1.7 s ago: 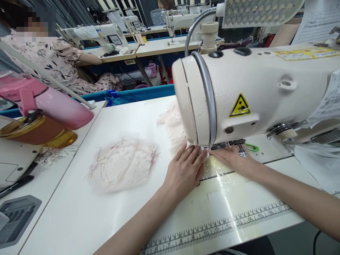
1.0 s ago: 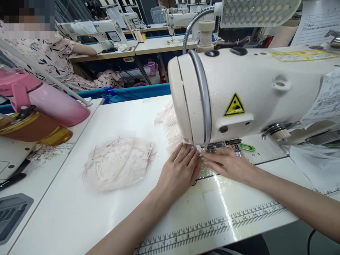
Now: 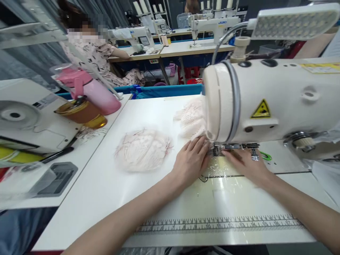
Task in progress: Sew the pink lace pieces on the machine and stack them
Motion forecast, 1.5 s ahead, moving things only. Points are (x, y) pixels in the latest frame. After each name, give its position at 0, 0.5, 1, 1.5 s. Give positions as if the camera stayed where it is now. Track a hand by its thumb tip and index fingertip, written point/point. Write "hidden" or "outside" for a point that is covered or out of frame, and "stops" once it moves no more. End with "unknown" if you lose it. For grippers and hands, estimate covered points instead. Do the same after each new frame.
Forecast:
left hand: (210, 153)/(209, 146) (180, 121)/(186, 114) (147, 154)/(150, 160) (117, 137)/(118, 143)
right hand: (226, 154)/(224, 152) (234, 154)/(231, 148) unknown

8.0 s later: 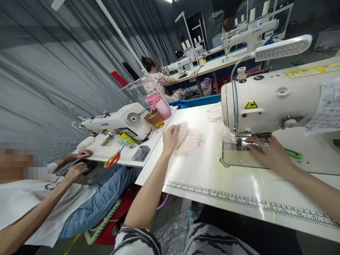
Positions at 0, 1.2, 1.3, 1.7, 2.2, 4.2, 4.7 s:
pink lace piece: (187, 138) (225, 171) (226, 170) (228, 170) (228, 167) (201, 146) (188, 143)
left hand: (179, 126)/(182, 131) (238, 153)/(234, 155) (238, 151)/(234, 155) (237, 147)/(229, 153) (233, 146)/(228, 151) (203, 128)/(206, 131) (172, 127)/(169, 126)

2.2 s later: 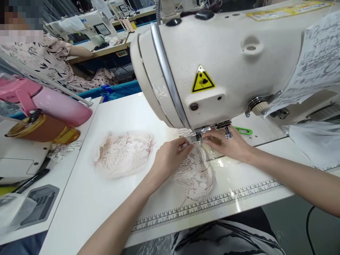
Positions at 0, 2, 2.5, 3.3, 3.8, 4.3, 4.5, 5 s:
pink lace piece: (193, 174) (150, 163) (133, 156) (196, 170) (198, 175) (202, 172) (199, 165) (200, 153)
left hand: (193, 145)/(189, 152) (143, 136)/(150, 138) (87, 142)/(83, 141) (193, 175)/(196, 164) (194, 157)/(194, 152) (198, 174)/(204, 163) (199, 166)/(202, 154) (199, 155)/(202, 141)

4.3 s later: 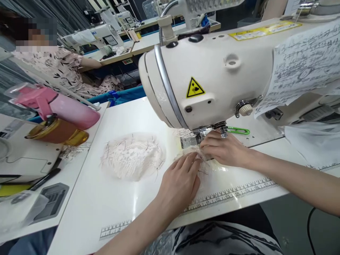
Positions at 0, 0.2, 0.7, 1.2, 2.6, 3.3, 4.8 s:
pink lace piece: (201, 170) (198, 163) (199, 153) (198, 153) (198, 151) (197, 152) (194, 151)
left hand: (197, 172)/(202, 162) (198, 164)/(201, 153) (198, 155)/(201, 141) (197, 153)/(200, 139) (198, 152)/(200, 139) (199, 152)/(200, 139) (189, 157)/(199, 142)
right hand: (211, 147)/(206, 154) (211, 145)/(204, 150) (213, 138)/(205, 141) (213, 138)/(205, 141) (213, 141)/(202, 141) (212, 140)/(203, 141) (207, 143)/(200, 147)

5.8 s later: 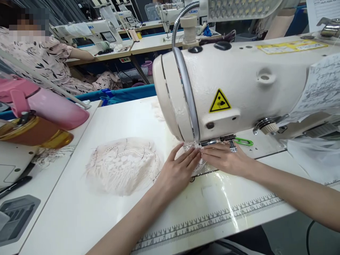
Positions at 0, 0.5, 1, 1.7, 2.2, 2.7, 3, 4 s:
pink lace piece: (194, 159) (190, 156) (187, 152) (189, 152) (189, 151) (189, 151) (188, 153) (184, 152)
left hand: (189, 167)/(203, 155) (186, 164)/(198, 153) (198, 168)/(199, 152) (201, 167)/(202, 151) (195, 166)/(204, 155) (188, 166)/(200, 154) (191, 167)/(198, 164) (194, 172)/(202, 154)
right hand: (212, 154)/(204, 156) (207, 157)/(199, 159) (208, 157)/(203, 159) (210, 152)/(206, 150) (213, 151)/(205, 149) (209, 155)/(201, 156) (204, 162)/(204, 163) (205, 169)/(202, 173)

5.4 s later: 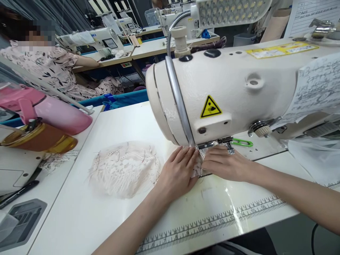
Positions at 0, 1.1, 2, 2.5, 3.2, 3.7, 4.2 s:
pink lace piece: (187, 152) (180, 149) (182, 146) (180, 146) (176, 145) stops
left hand: (197, 171)/(199, 152) (194, 168)/(198, 163) (196, 165)/(201, 154) (196, 165)/(202, 153) (196, 164)/(200, 153) (196, 163)/(199, 149) (196, 162)/(198, 149)
right hand: (210, 162)/(206, 168) (207, 161)/(203, 165) (207, 154)/(203, 155) (206, 151)/(199, 151) (206, 157)/(202, 151) (207, 156)/(201, 149) (205, 160)/(199, 151)

